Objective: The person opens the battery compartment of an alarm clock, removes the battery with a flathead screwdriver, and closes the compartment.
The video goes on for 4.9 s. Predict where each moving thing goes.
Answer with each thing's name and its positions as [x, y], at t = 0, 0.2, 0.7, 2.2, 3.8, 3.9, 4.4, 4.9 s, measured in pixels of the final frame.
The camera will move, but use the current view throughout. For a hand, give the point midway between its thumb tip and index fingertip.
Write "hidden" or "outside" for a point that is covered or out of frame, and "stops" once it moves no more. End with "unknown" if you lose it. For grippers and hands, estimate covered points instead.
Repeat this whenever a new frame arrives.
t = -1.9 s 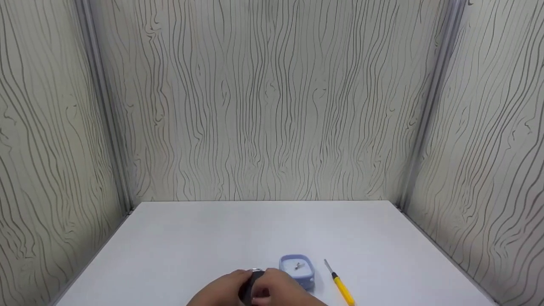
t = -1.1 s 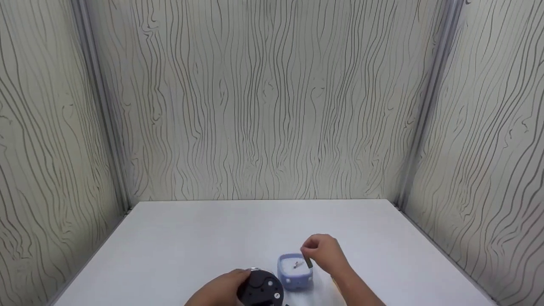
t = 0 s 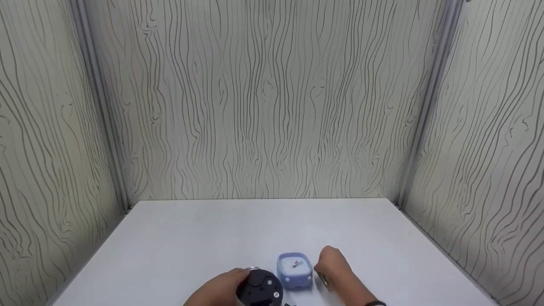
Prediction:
black battery cover: [288, 304] [288, 304] hidden hidden hidden [288, 298] [288, 292] [270, 292]
right hand: [327, 274] [327, 276] [325, 279] [305, 292] outside outside [296, 298] [278, 305]

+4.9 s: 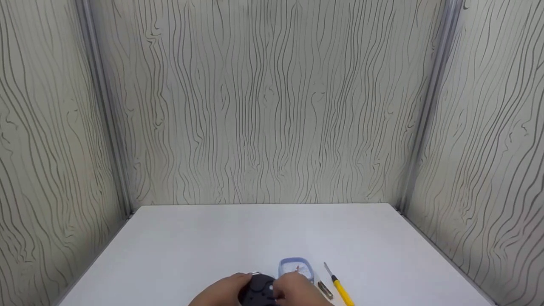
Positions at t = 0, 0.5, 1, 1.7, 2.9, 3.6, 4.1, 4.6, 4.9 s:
white twin-bell alarm clock: [259, 292] [257, 291] [256, 291] [257, 291] [255, 290] [254, 291] [252, 291] [257, 278] [262, 262]
left hand: [267, 303] [265, 303] [265, 303] [265, 302] [266, 301] [265, 302] [259, 303] [256, 280] [253, 260]

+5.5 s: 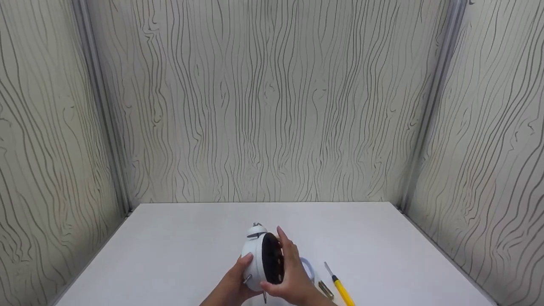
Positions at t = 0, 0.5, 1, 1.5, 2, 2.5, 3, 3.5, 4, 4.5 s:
white twin-bell alarm clock: [262, 261] [258, 258] [255, 256] [261, 256] [261, 255] [255, 255] [249, 260] [248, 267] [249, 271] [247, 274]
left hand: [264, 256] [254, 251] [259, 254] [260, 260] [253, 253] [246, 254] [244, 259] [247, 266] stops
right hand: [276, 261] [274, 254] [274, 256] [285, 253] [286, 250] [277, 255] [269, 260] [264, 267] unknown

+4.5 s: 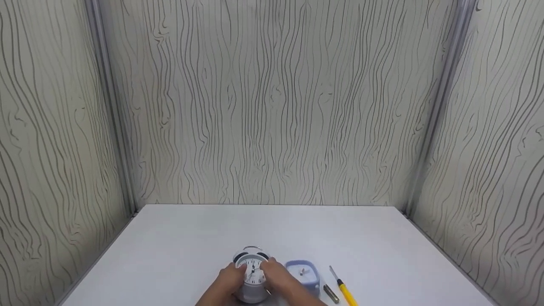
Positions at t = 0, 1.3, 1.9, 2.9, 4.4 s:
blue square alarm clock: [303, 276] [303, 276] [303, 276] [303, 276] [325, 275]
left hand: [249, 271] [253, 273] [264, 259] [302, 262] [302, 278]
right hand: [268, 272] [275, 267] [289, 262] [319, 259] [313, 280]

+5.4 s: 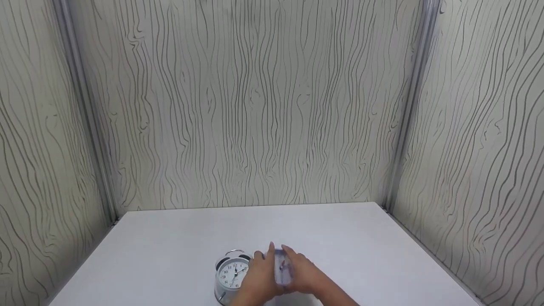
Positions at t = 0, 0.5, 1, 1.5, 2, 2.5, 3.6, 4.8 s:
blue square alarm clock: [282, 269] [281, 256] [276, 257] [278, 258] [278, 264] [281, 265] [289, 294] [286, 297]
left hand: [286, 273] [276, 258] [284, 264] [284, 265] [285, 270] [289, 271] [296, 301] unknown
right hand: [287, 275] [292, 264] [289, 264] [288, 267] [290, 268] [290, 270] [294, 305] outside

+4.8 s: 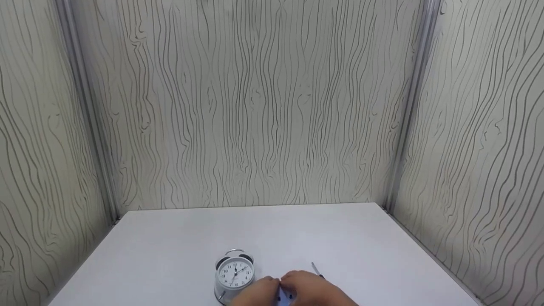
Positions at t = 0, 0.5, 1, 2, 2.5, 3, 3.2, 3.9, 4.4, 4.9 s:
blue battery cover: hidden hidden hidden [280, 300] [285, 294] [307, 284] [314, 292] [318, 304] hidden hidden
right hand: outside outside outside outside [294, 296] [312, 288] [318, 293] outside outside [323, 296]

